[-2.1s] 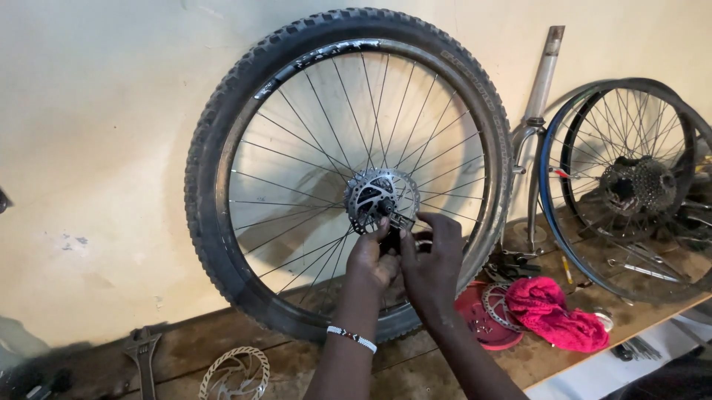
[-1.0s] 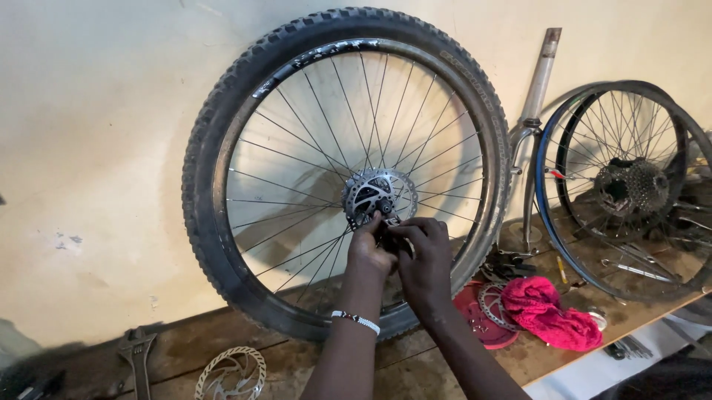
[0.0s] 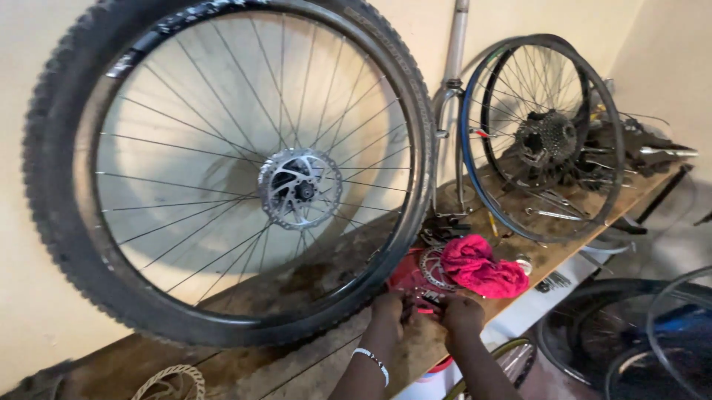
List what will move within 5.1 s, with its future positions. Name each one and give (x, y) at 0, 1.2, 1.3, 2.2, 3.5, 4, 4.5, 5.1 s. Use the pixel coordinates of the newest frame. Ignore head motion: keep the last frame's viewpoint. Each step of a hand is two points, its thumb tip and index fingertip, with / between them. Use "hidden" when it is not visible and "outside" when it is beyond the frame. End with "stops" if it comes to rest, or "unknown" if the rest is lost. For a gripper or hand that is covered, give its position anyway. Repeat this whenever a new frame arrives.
pink cloth rag: (482, 268) (477, 240) (482, 224) (324, 295) (428, 293) (423, 298) (404, 269) (313, 195)
silver disc brake rotor: (300, 190) (300, 190) (300, 190) (300, 190) (453, 259) (444, 261) stops
left hand: (408, 295)/(411, 294) (425, 272)/(439, 280) (428, 263)/(444, 272) (299, 275)/(299, 301) (420, 275)/(418, 286) (396, 290)/(401, 293) (380, 254)/(393, 260) (258, 230)/(247, 255)
right hand: (447, 302)/(440, 297) (490, 256)/(490, 254) (487, 232)/(492, 231) (334, 221)/(339, 198) (447, 272)/(453, 278) (447, 270)/(461, 276) (388, 267)/(380, 255) (333, 149)/(324, 161)

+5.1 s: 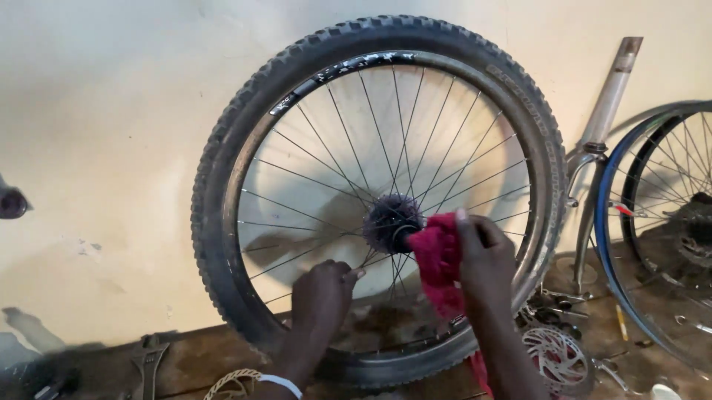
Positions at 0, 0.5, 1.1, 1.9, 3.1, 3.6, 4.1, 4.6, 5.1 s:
pink cloth rag: (438, 261) (387, 267) (377, 257) (379, 280) (415, 298) (406, 297) (392, 299) (378, 285) (389, 290)
left hand: (362, 272)/(346, 293) (358, 273)/(345, 281) (344, 276)/(344, 279) (349, 281)/(342, 284) (360, 273)/(348, 282) (350, 280)/(347, 277) (349, 282)/(346, 275) (360, 271)/(349, 278) (353, 281)/(348, 280)
right hand: (463, 212)/(448, 220) (379, 247)/(393, 226) (378, 249)/(401, 217) (392, 291)/(399, 279) (422, 253)/(434, 239) (424, 259)/(419, 237) (401, 256)/(412, 257) (392, 249)/(404, 229) (430, 248)/(435, 258)

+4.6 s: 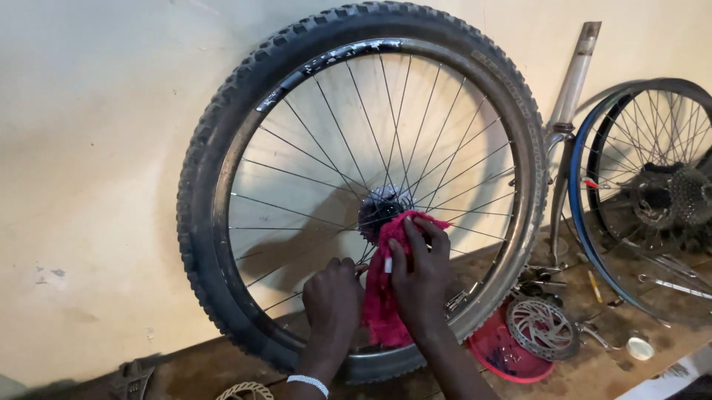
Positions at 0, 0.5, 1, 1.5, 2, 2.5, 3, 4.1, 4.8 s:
pink cloth rag: (387, 278) (397, 282) (400, 310) (408, 312) (406, 315) (412, 318) (399, 299) (400, 323) (400, 324)
right hand: (397, 240)/(408, 219) (434, 236)/(438, 245) (408, 246)/(421, 232) (410, 240)/(412, 237) (410, 240)/(413, 243) (411, 241)/(417, 242) (391, 247)/(415, 215) (405, 237)/(413, 238) (407, 238)/(414, 242)

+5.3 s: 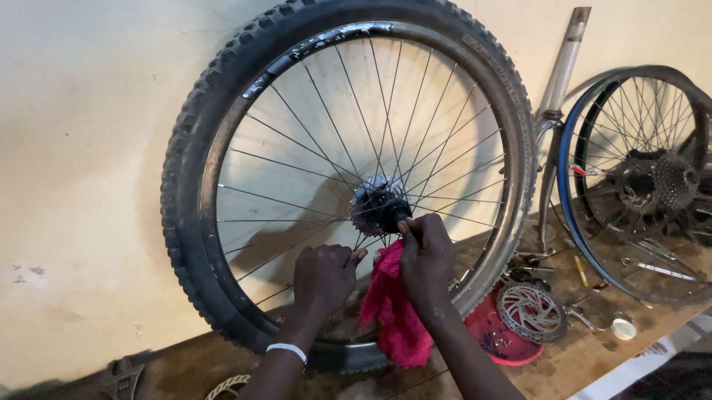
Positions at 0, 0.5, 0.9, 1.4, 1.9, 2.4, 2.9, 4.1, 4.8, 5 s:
pink cloth rag: (394, 307) (400, 309) (397, 308) (396, 309) (398, 309) (398, 310) (397, 310) (402, 265) (407, 280) (399, 230)
right hand: (400, 222)/(408, 228) (399, 226)/(404, 229) (401, 227)/(408, 228) (402, 225)/(408, 228) (402, 226)/(409, 228) (401, 226)/(409, 228) (403, 227)/(409, 229) (396, 237)/(410, 210) (406, 220)/(439, 204) (386, 236)/(379, 223)

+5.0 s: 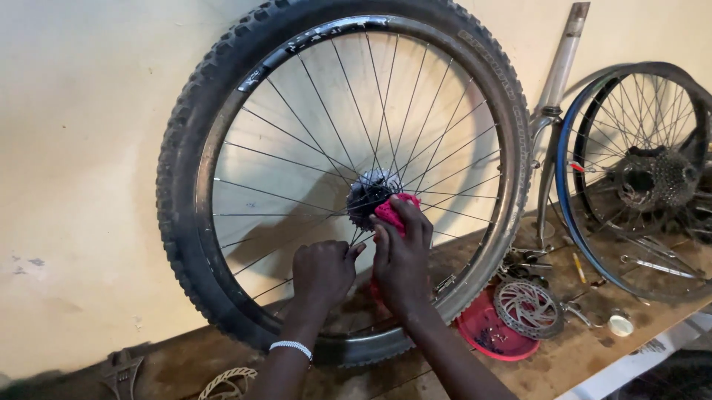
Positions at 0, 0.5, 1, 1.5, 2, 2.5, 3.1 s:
pink cloth rag: (392, 222) (389, 246) (392, 254) (402, 262) (402, 289) (400, 304) (404, 290)
left hand: (356, 248)/(347, 258) (352, 251)/(349, 257) (352, 251)/(348, 260) (355, 252)/(349, 260) (352, 255)/(348, 260) (373, 251)/(366, 244) (366, 228)/(360, 226)
right hand: (379, 228)/(372, 216) (385, 228)/(397, 202) (384, 226)/(410, 201) (402, 232)/(409, 209) (415, 214)/(429, 208) (398, 262)/(384, 261) (402, 231)/(403, 230)

